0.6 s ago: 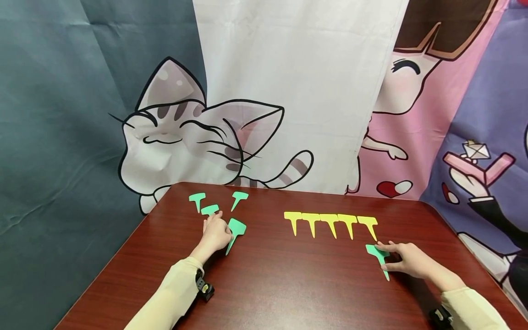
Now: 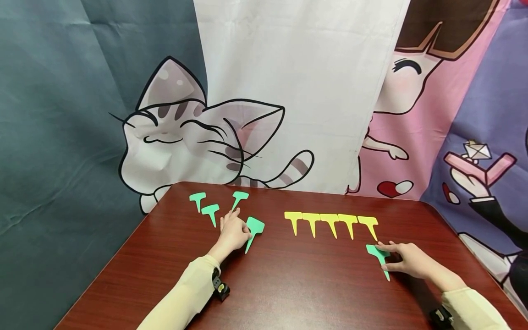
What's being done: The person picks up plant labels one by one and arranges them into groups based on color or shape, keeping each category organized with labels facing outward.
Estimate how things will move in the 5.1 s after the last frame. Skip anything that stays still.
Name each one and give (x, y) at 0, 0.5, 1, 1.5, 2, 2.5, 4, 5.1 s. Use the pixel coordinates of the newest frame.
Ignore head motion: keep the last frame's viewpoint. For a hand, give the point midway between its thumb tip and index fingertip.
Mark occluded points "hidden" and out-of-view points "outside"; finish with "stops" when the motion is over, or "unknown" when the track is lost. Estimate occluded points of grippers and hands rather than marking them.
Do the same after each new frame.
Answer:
green T-shaped plant label: (254, 229) (269, 227) (286, 231) (303, 236) (317, 240) (331, 245) (355, 252) (359, 253)
left hand: (249, 240) (264, 238) (280, 242) (296, 244) (308, 248) (320, 252) (352, 261) (356, 261)

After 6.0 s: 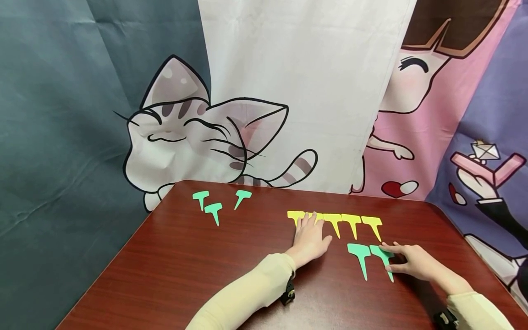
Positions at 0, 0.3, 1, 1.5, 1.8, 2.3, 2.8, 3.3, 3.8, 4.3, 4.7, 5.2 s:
left hand: (328, 230) (314, 224) (283, 215) (263, 212) (253, 210) (238, 209) (223, 208) (213, 211) (213, 216) stops

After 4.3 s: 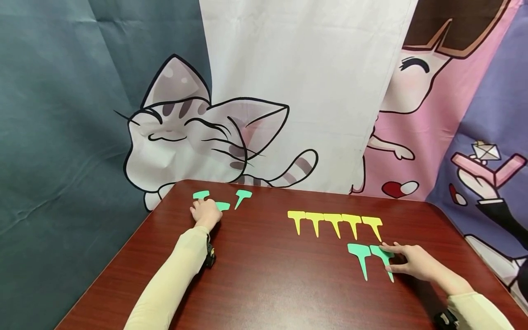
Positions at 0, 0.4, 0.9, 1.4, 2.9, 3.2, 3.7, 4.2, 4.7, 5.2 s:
green T-shaped plant label: (221, 209) (222, 209) (222, 207) (222, 206) (235, 209) (241, 211) (253, 213) (265, 218) (276, 222) (289, 228)
left hand: (212, 213) (211, 213) (212, 215) (213, 215) (225, 218) (230, 220) (242, 223) (256, 228) (267, 234) (279, 239)

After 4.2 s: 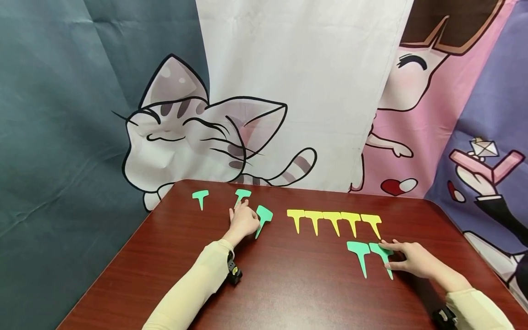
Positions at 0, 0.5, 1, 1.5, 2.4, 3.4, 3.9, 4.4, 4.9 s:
green T-shaped plant label: (264, 217) (275, 221) (288, 227) (300, 232) (322, 242) (333, 246) (337, 248) stops
left hand: (255, 227) (267, 232) (278, 237) (289, 242) (312, 251) (328, 259) (333, 259) (336, 259) (337, 260)

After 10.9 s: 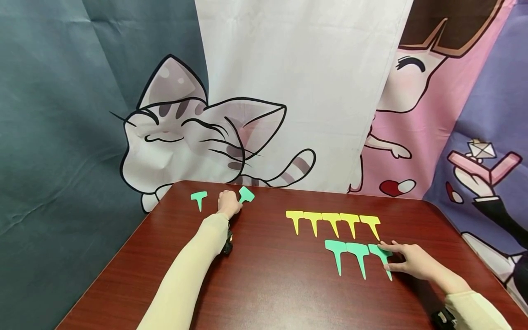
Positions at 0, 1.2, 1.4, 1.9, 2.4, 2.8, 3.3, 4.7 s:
green T-shaped plant label: (246, 196) (245, 195) (246, 197) (251, 203) (257, 210) (264, 216) (274, 224) (307, 245)
left hand: (238, 205) (238, 207) (240, 209) (243, 212) (250, 219) (255, 225) (264, 232) (297, 257)

